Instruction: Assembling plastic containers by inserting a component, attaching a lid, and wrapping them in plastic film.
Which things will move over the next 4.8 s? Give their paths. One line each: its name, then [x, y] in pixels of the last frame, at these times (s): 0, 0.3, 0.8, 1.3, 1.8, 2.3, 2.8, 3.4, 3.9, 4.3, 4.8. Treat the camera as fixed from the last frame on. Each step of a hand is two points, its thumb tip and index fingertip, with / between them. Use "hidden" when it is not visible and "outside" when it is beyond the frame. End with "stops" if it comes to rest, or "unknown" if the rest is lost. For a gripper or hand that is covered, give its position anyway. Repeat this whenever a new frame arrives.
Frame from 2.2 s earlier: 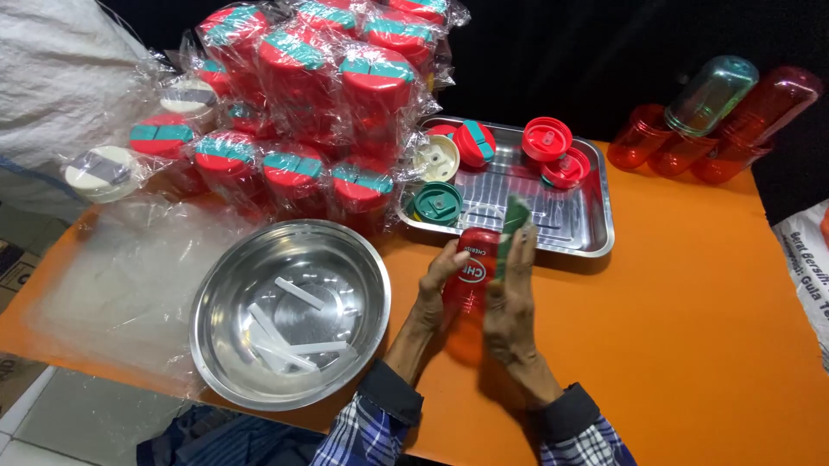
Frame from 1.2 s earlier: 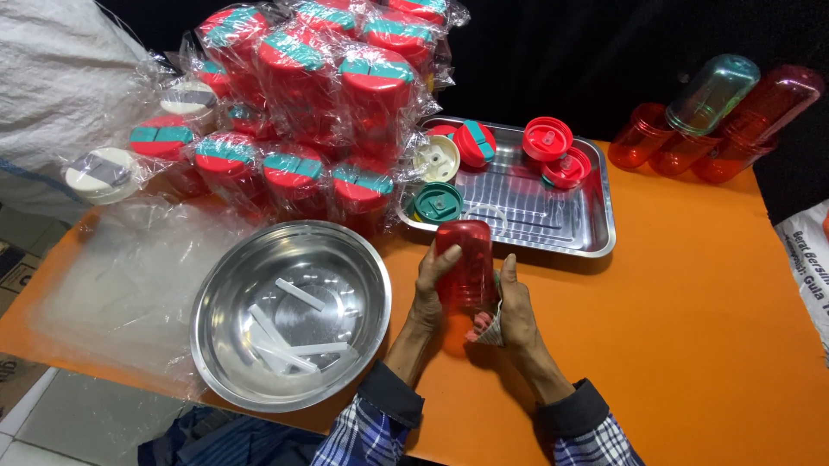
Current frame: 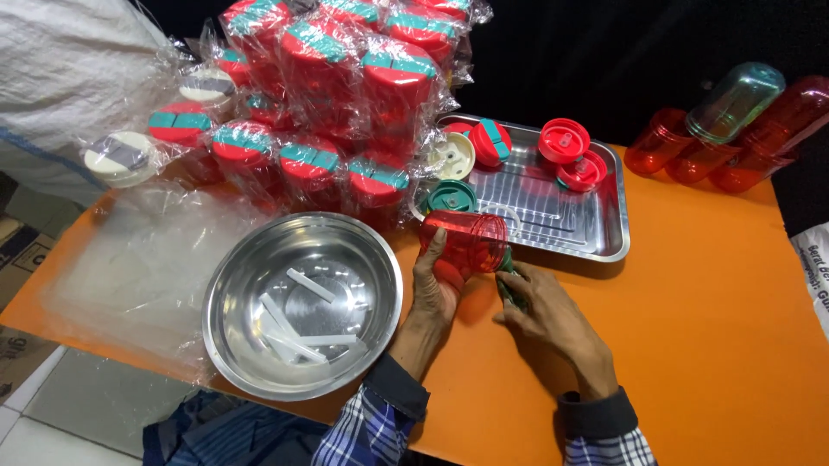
translucent red plastic cup: [464, 243] [459, 240] [474, 255] [478, 269] [487, 268] [483, 267] [488, 261] [524, 279] [527, 292] stops
green and white patterned cloth: [506, 281] [537, 249] [482, 271] hidden hidden hidden hidden [553, 275] [568, 250] [693, 246] [650, 252]
left hand: [443, 226]/[447, 216] [440, 227]/[437, 219] [452, 236]/[458, 230] [475, 245]/[469, 243] [475, 243]/[478, 244] [478, 244]/[476, 245] [471, 242]/[472, 234] [534, 314]/[529, 261] [539, 330]/[522, 277] [541, 328]/[512, 270] [543, 336]/[517, 269]
right hand: [496, 314]/[497, 271] [521, 271]/[530, 257] [466, 297]/[467, 295] [443, 336]/[450, 333] [455, 321]/[451, 269] [437, 311]/[446, 267] [478, 284]/[483, 270] [575, 264]/[549, 290] [566, 249]/[569, 233] [716, 248]/[727, 244] [656, 246]/[694, 249]

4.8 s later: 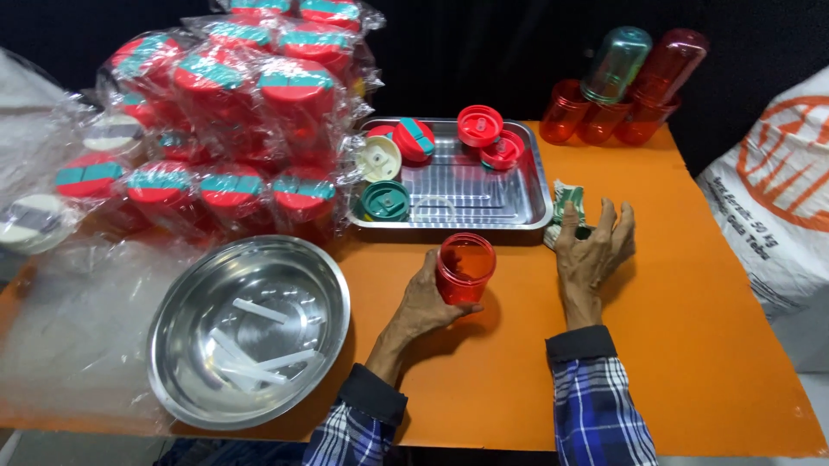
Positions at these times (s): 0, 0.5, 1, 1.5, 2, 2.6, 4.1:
translucent red plastic cup: [464, 269] [462, 273] [464, 272] [510, 263] [518, 255] stops
green and white patterned cloth: [567, 211] [559, 205] [561, 206] [566, 204] [556, 203] [554, 222] [550, 202]
red plastic lid: [479, 126] [479, 126] [479, 126] [479, 126] [479, 126] [479, 126] [431, 152]
left hand: [486, 308]/[453, 251] [483, 314]/[455, 252] [484, 314]/[456, 250] [522, 308]/[494, 255] [512, 316]/[489, 252] [462, 224]/[451, 209] [401, 209]/[397, 193]
right hand: [571, 204]/[604, 201] [550, 208]/[574, 208] [551, 211]/[569, 221] [564, 209]/[570, 218] [567, 208]/[572, 215] [548, 191]/[557, 194] [451, 175]/[447, 168]

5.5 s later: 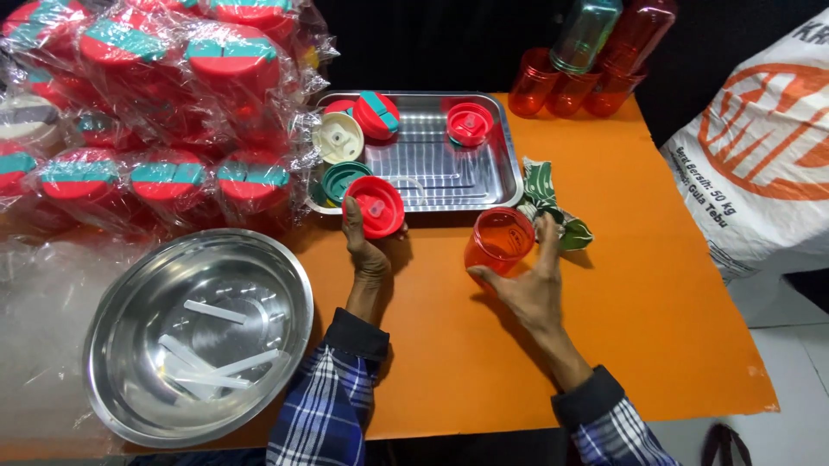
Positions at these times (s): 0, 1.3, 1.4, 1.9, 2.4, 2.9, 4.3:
green and white patterned cloth: [551, 207] [571, 274] [535, 312] [390, 246] [392, 229] [382, 229] [418, 235]
red plastic lid: [374, 207] [357, 236] [357, 238] [366, 248] [367, 244] [363, 241] [381, 246]
left hand: [343, 201]/[373, 191] [324, 224]/[364, 205] [324, 225]/[365, 206] [330, 223]/[367, 218] [342, 216]/[374, 215] [338, 220]/[367, 206] [358, 216]/[394, 223]
right hand: [468, 272]/[549, 213] [559, 315]/[566, 304] [507, 344]/[515, 327] [396, 251]/[393, 248] [394, 235]/[399, 212] [393, 240]/[391, 230] [438, 212]/[439, 215]

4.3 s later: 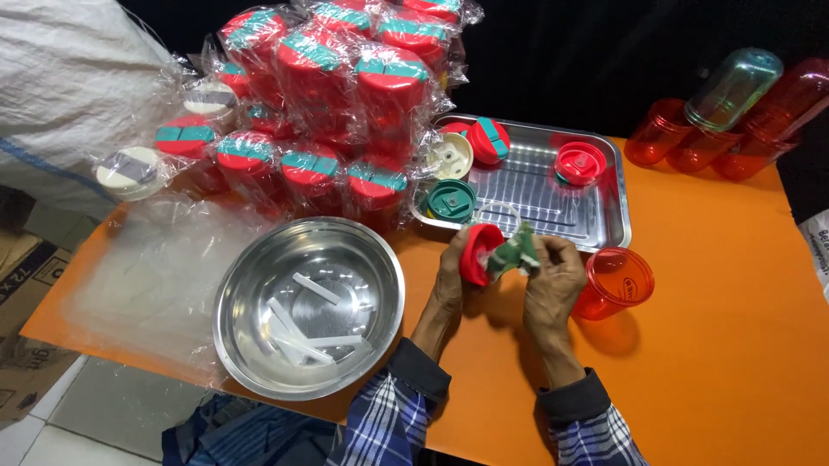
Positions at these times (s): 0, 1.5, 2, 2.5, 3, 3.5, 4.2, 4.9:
green and white patterned cloth: [514, 252] [487, 251] [474, 256] [485, 260] [487, 253] [472, 260] [468, 265] [475, 251]
red plastic lid: [481, 254] [486, 248] [475, 252] [481, 254] [470, 255] [475, 254] [458, 236] [462, 240]
left hand: [462, 223]/[492, 237] [464, 231]/[498, 232] [455, 226]/[477, 217] [463, 229]/[487, 231] [443, 233]/[469, 224] [448, 224]/[483, 233] [425, 223]/[460, 219] [444, 220]/[475, 225]
right hand: [535, 236]/[536, 239] [485, 270]/[473, 244] [478, 270]/[467, 250] [482, 272]/[476, 244] [484, 257]/[487, 244] [479, 267]/[463, 245] [471, 259]/[473, 245] [468, 273]/[462, 270]

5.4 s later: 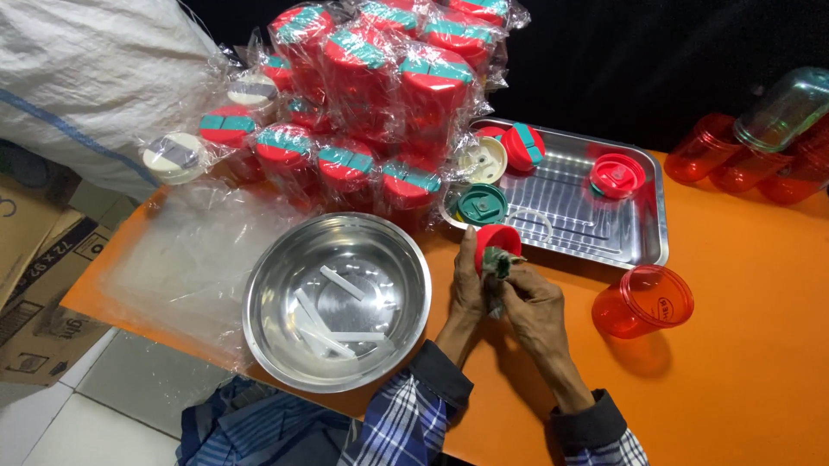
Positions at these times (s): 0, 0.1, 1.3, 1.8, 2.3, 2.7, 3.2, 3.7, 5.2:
green and white patterned cloth: [499, 265] [490, 271] [492, 295] [499, 293] [519, 283] [500, 336] [525, 381] [648, 406] [696, 426]
red plastic lid: [497, 249] [494, 252] [496, 250] [496, 249] [483, 249] [496, 251] [517, 272] [513, 295] [503, 302]
left hand: [476, 227]/[510, 246] [477, 225]/[505, 242] [482, 230]/[506, 240] [474, 227]/[506, 237] [438, 230]/[466, 229] [473, 232]/[486, 228] [523, 281]/[509, 248] [528, 322]/[497, 268] [325, 313]/[345, 286]
right hand: [498, 282]/[489, 280] [494, 285]/[487, 276] [487, 279]/[491, 261] [495, 275]/[493, 261] [525, 274]/[525, 260] [506, 319]/[508, 310] [547, 409]/[555, 379] [681, 438]/[686, 419] [407, 350]/[393, 341]

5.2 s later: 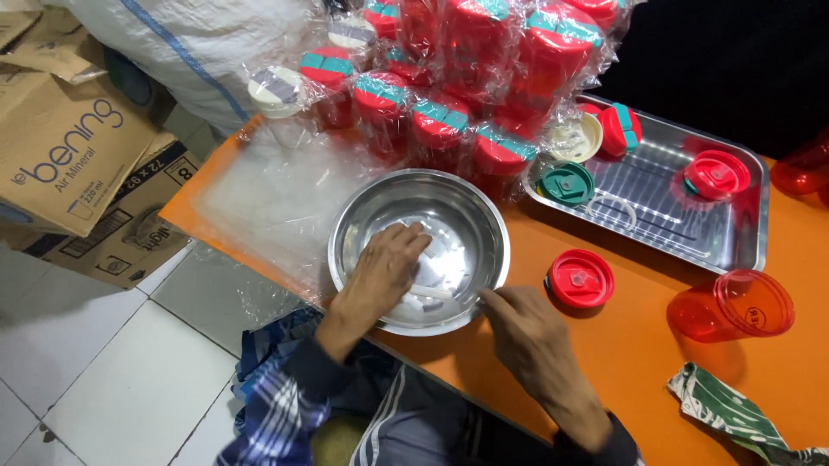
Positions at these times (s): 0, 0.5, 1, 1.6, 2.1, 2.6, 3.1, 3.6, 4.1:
short translucent white straw: hidden hidden [475, 241] [643, 245] [646, 252] [627, 254] [623, 253] [616, 253] [611, 255]
left hand: [406, 258]/[430, 236] [401, 260]/[417, 235] [466, 245]/[471, 239] [638, 322]/[591, 243] [604, 295]/[597, 257] [593, 272]/[597, 259] stops
right hand: [492, 305]/[480, 294] [450, 272]/[441, 257] [477, 248]/[477, 230] [630, 254]/[634, 242] [619, 258]/[623, 246] [604, 259]/[607, 248] [599, 260]/[603, 244] [597, 262]/[600, 250] [592, 263]/[600, 258]

